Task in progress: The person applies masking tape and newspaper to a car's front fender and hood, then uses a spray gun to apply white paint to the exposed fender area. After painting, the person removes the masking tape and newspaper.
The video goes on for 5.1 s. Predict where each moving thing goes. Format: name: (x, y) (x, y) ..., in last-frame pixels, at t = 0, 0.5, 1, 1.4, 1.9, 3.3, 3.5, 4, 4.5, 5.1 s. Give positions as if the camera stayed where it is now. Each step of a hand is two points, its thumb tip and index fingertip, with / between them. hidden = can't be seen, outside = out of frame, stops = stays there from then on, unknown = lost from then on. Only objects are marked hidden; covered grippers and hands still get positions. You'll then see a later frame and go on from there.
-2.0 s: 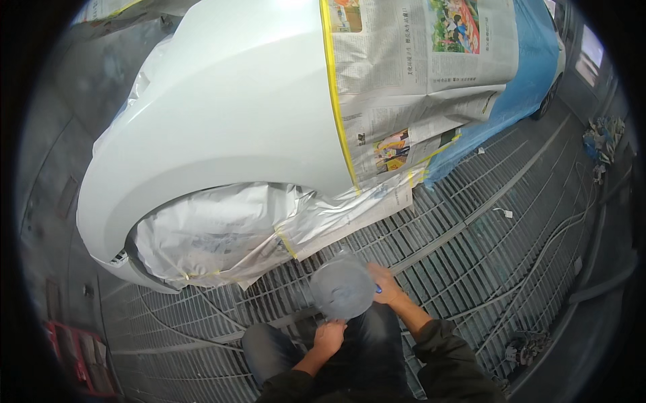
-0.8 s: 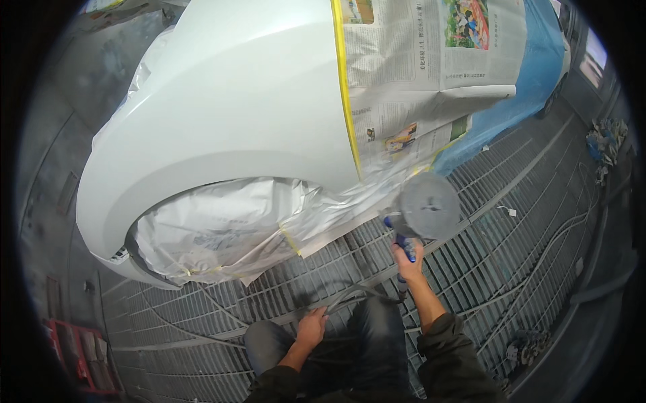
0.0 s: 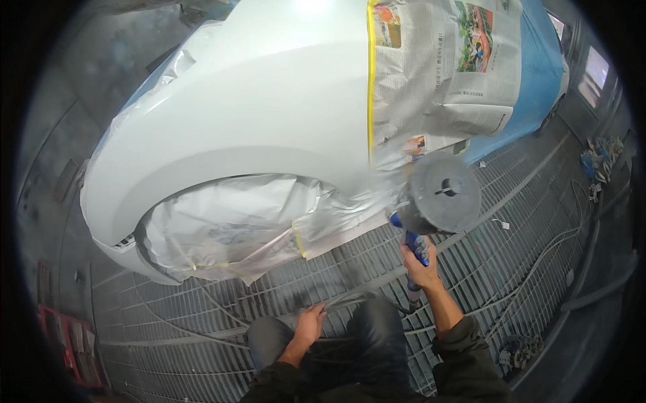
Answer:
blue spray gun with gray cup: (424, 214) (362, 199) (468, 165) (444, 156) (266, 190) (465, 228) (465, 225) (549, 188) (486, 142) (304, 119)
gray air hose: (355, 295) (353, 294) (386, 280) (379, 294) (334, 300) hidden hidden (380, 358) (362, 306) (314, 322)
left hand: (323, 313)/(323, 304) (312, 315)/(310, 307) (332, 299)/(334, 288) (326, 317)/(325, 306) (293, 323)/(290, 314) (419, 332)/(423, 311) (415, 330)/(415, 320) (358, 346)/(364, 336) (307, 307)/(307, 304) (248, 317)/(243, 325)
right hand: (403, 249)/(404, 244) (356, 249)/(357, 232) (450, 209)/(457, 181) (433, 199)/(434, 206) (278, 248)/(283, 226) (440, 287)/(428, 248) (440, 285)/(425, 247) (526, 250)/(498, 212) (457, 211)/(453, 201) (305, 186)/(317, 203)

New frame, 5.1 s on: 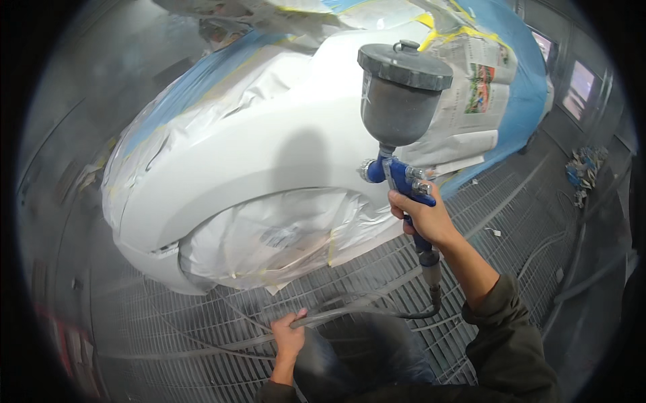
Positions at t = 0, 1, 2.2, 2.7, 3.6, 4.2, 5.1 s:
blue spray gun with gray cup: (390, 151) (276, 123) (342, 50) (437, 23) outside outside (423, 41)
gray air hose: (363, 309) (349, 348) (435, 311) (516, 219) (487, 283) (514, 226) (455, 322)
left hand: (303, 313)/(298, 321) (262, 354)/(253, 370) (332, 353)/(319, 376) (459, 273)/(440, 307) (341, 319)/(338, 354) (420, 278)/(407, 310) (339, 367)/(317, 398)
right hand: (390, 194)/(396, 205) (308, 171)/(298, 172) (386, 64)/(370, 78) (463, 40)/(454, 41) outside outside (440, 59)/(428, 61)

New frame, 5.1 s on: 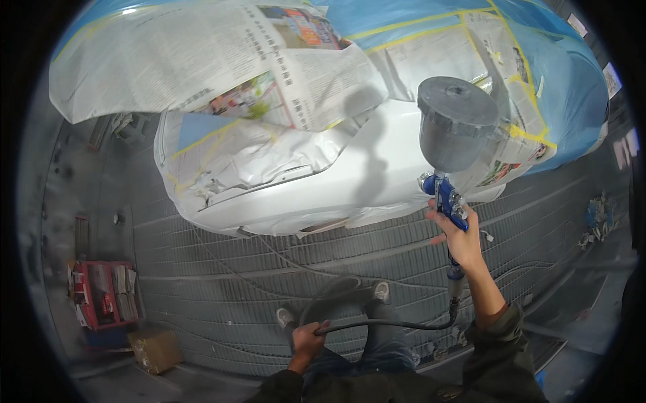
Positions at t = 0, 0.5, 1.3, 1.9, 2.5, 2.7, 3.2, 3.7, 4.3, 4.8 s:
blue spray gun with gray cup: (444, 173) (333, 183) (168, 224) (175, 230) (350, 241) (322, 242) (207, 257) (305, 240) (340, 242) (214, 258)
gray air hose: (384, 322) (323, 321) (236, 319) (219, 308) (297, 295) (292, 284) (253, 286) (284, 276) (282, 277) (248, 281)
left hand: (329, 324)/(317, 334) (275, 330)/(267, 335) (204, 325)/(207, 327) (199, 321)/(199, 327) (246, 308)/(240, 306) (237, 289)/(236, 288) (211, 302)/(216, 311) (234, 292)/(233, 302) (240, 295)/(240, 303) (222, 308)/(219, 303)
right hand: (435, 214)/(437, 192) (342, 234)/(353, 200) (188, 256)/(189, 232) (191, 258)/(191, 240) (338, 260)/(341, 259) (316, 264)/(323, 256) (227, 271)/(217, 256) (302, 260)/(308, 250) (326, 257)/(338, 244) (236, 273)/(227, 256)

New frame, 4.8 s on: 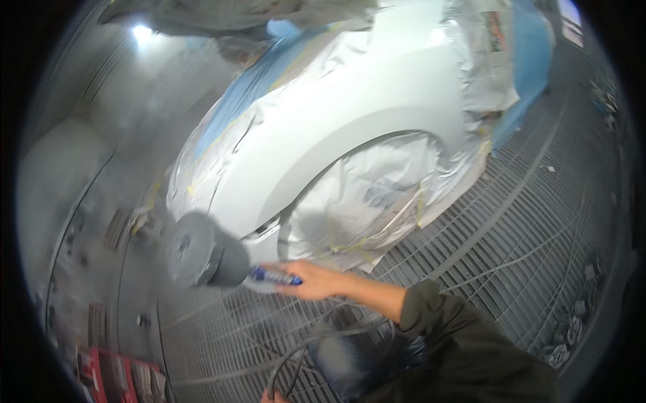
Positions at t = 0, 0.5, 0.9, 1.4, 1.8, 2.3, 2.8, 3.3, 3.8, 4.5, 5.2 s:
blue spray gun with gray cup: (237, 266) (398, 185) (483, 244) (488, 252) (477, 261) (540, 256) hidden hidden hidden hidden (147, 278)
gray air hose: (311, 341) (364, 314) (358, 332) (359, 343) (358, 348) (352, 387) outside outside outside outside (159, 338)
left hand: (276, 389)/(269, 383) (293, 364)/(290, 360) (291, 359)/(287, 359) (293, 359)/(288, 356) (299, 356)/(294, 351) (265, 393)/(261, 386) outside outside (176, 399)/(175, 397) outside/(118, 402) (113, 328)/(115, 324)
right hand: (280, 290)/(260, 263) (404, 227)/(418, 194) (466, 274)/(458, 270) (468, 280)/(462, 277) (456, 298)/(453, 279) (508, 330)/(513, 288) unknown

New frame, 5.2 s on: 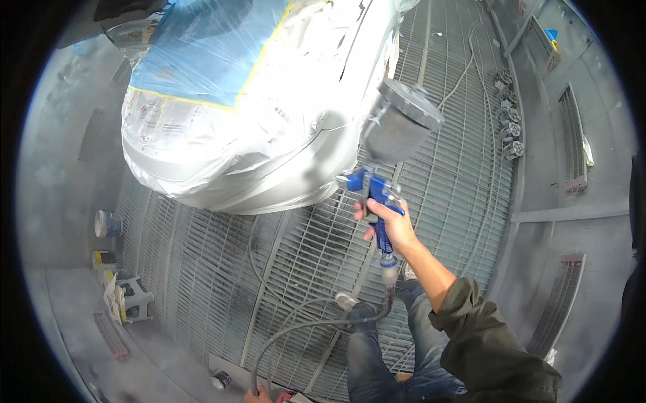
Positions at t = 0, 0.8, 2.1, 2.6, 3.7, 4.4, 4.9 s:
blue spray gun with gray cup: (373, 167) (399, 131) (385, 167) (382, 174) (378, 172) (384, 197) (361, 215)
gray air hose: (308, 324) (337, 255) (327, 236) (330, 247) (315, 246) (295, 256) (265, 255)
left hand: (268, 387)/(257, 384) (307, 335)/(298, 338) (304, 289)/(298, 292) (306, 294)/(300, 298) (297, 301)/(297, 308) (255, 276)/(253, 283) (217, 280)/(216, 285)
right hand: (369, 200)/(362, 199) (399, 158)/(397, 157) (381, 189)/(379, 187) (381, 193)/(378, 192) (373, 191)/(371, 189) (376, 215)/(375, 204) (349, 230)/(350, 221)

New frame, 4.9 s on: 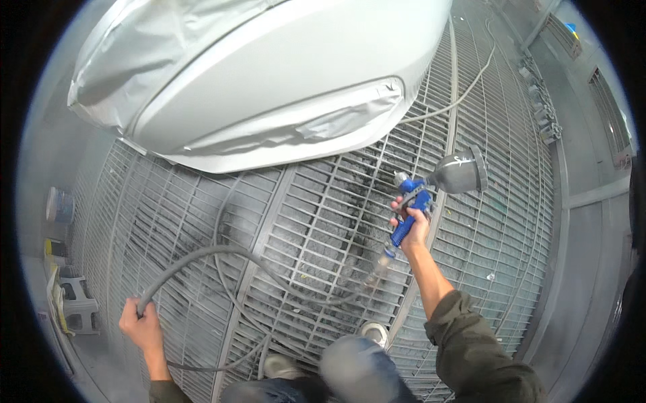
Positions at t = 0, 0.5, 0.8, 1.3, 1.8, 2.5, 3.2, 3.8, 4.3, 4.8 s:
blue spray gun with gray cup: (429, 183) (384, 191) (295, 198) (386, 187) (398, 162) (223, 189) (349, 176) (504, 95) (160, 158) (203, 118)
gray air hose: (247, 255) (212, 262) (171, 282) (231, 277) (251, 276) (182, 298) (236, 271) (286, 257) (181, 295) (191, 300)
left hand: (144, 299)/(143, 310) (138, 333)/(139, 341) (133, 355)/(135, 364) (156, 345)/(156, 350) (172, 335)/(170, 342) (152, 360)/(152, 370) (168, 338)/(166, 349) (173, 323)/(170, 333) (143, 352)/(145, 363) (136, 363)/(134, 374)
right hand: (409, 210)/(406, 195) (360, 211)/(356, 206) (275, 226)/(273, 222) (361, 219)/(360, 217) (378, 201)/(378, 200) (228, 227)/(224, 196) (331, 213)/(328, 209) (477, 155)/(475, 146) (186, 211)/(184, 163) (208, 197)/(217, 137)

